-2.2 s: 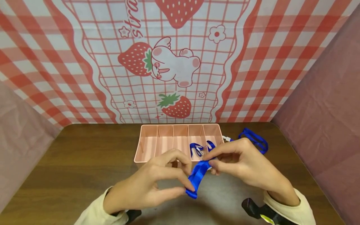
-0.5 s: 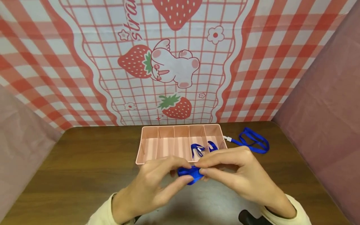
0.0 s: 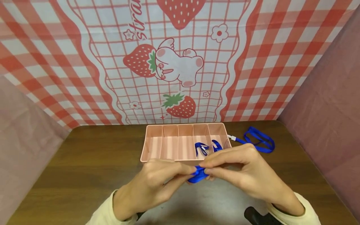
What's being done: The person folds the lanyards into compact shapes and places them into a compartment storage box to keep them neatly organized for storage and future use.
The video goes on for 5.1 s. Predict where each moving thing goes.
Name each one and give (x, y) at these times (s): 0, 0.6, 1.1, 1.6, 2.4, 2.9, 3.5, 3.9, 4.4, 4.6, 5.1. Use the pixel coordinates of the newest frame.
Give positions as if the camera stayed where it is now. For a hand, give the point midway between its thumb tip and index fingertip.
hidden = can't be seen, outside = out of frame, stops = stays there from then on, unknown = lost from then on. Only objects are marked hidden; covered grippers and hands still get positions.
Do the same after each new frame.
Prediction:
blue lanyard with white clip: (198, 174) (190, 155) (176, 144) (165, 143) (163, 150) stops
blue lanyard with white clip: (259, 141) (259, 141) (259, 141) (259, 141) (259, 141) (259, 141) (259, 141) (259, 141) (252, 140) (253, 140) (232, 140)
left hand: (197, 173) (179, 167) (174, 169) stops
right hand: (207, 169) (205, 153) (185, 142) (175, 142) (176, 151) (205, 126) (234, 119) (235, 129) (236, 139) (236, 137) (238, 121)

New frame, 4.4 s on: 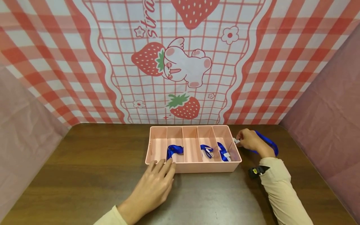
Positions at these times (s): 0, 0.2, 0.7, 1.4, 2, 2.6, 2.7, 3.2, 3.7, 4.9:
blue lanyard with white clip: (266, 142) (268, 142) (258, 142) hidden (237, 153) (218, 164) (218, 164) (212, 194) (212, 194) (191, 149)
left hand: (178, 171) (178, 171) (178, 171) (190, 155) (191, 144) (203, 163) (201, 163) (198, 164) (193, 160) (146, 126)
right hand: (240, 142) (240, 140) (243, 123) (232, 126) (227, 142) (206, 165) (204, 167) (204, 171) (199, 165) (211, 161)

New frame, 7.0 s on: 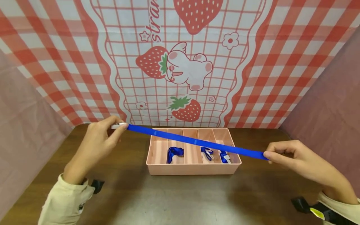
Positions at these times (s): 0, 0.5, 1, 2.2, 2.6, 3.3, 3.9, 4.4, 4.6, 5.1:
blue lanyard with white clip: (195, 142) (200, 140) (200, 137) (176, 183) (172, 195) (177, 166) (196, 161) (196, 156) (196, 152) (196, 146)
left hand: (130, 127) (133, 129) (136, 132) (154, 153) (170, 170) (150, 150) (143, 142) (137, 135) (134, 133) (128, 131)
right hand: (271, 158) (276, 151) (277, 145) (259, 151) (191, 175) (187, 171) (223, 170) (243, 171) (253, 168) (271, 163)

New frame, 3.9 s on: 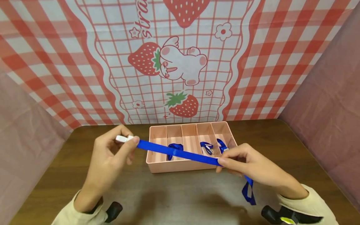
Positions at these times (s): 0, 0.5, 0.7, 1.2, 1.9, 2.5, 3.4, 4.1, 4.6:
blue lanyard with white clip: (194, 157) (195, 152) (194, 148) (194, 142) (196, 140) (186, 148) (190, 149) (196, 154) (199, 171)
left hand: (139, 141) (134, 135) (130, 133) (124, 131) (123, 131) (111, 144) (129, 134) (141, 140) (153, 151)
right hand: (222, 164) (243, 163) (252, 160) (271, 154) (282, 150) (277, 150) (275, 151) (283, 152) (272, 159)

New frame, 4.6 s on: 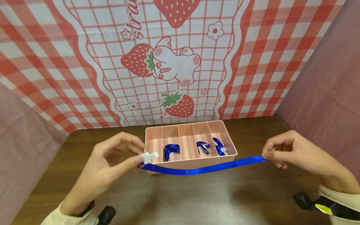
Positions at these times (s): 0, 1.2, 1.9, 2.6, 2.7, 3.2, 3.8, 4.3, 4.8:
blue lanyard with white clip: (194, 171) (186, 179) (179, 189) (183, 161) (182, 161) (186, 163) (194, 161) (196, 159) (203, 152)
left hand: (146, 152) (198, 160) (200, 159) (199, 152) (200, 155) (199, 165) (196, 164) (191, 163) (190, 163)
right hand: (267, 157) (213, 166) (204, 160) (204, 151) (205, 151) (209, 151) (215, 151) (226, 146) (237, 137)

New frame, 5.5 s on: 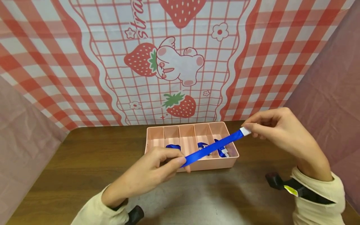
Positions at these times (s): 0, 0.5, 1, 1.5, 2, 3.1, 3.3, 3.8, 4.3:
blue lanyard with white clip: (210, 149) (211, 152) (206, 157) (203, 163) (195, 166) (184, 163) (182, 165) (189, 160) (195, 156)
left hand: (190, 165) (191, 168) (188, 178) (183, 180) (185, 162) (192, 160) (192, 159) (195, 161) (186, 160)
right hand: (247, 127) (243, 128) (229, 136) (226, 142) (221, 146) (194, 158) (193, 159) (208, 151) (215, 148)

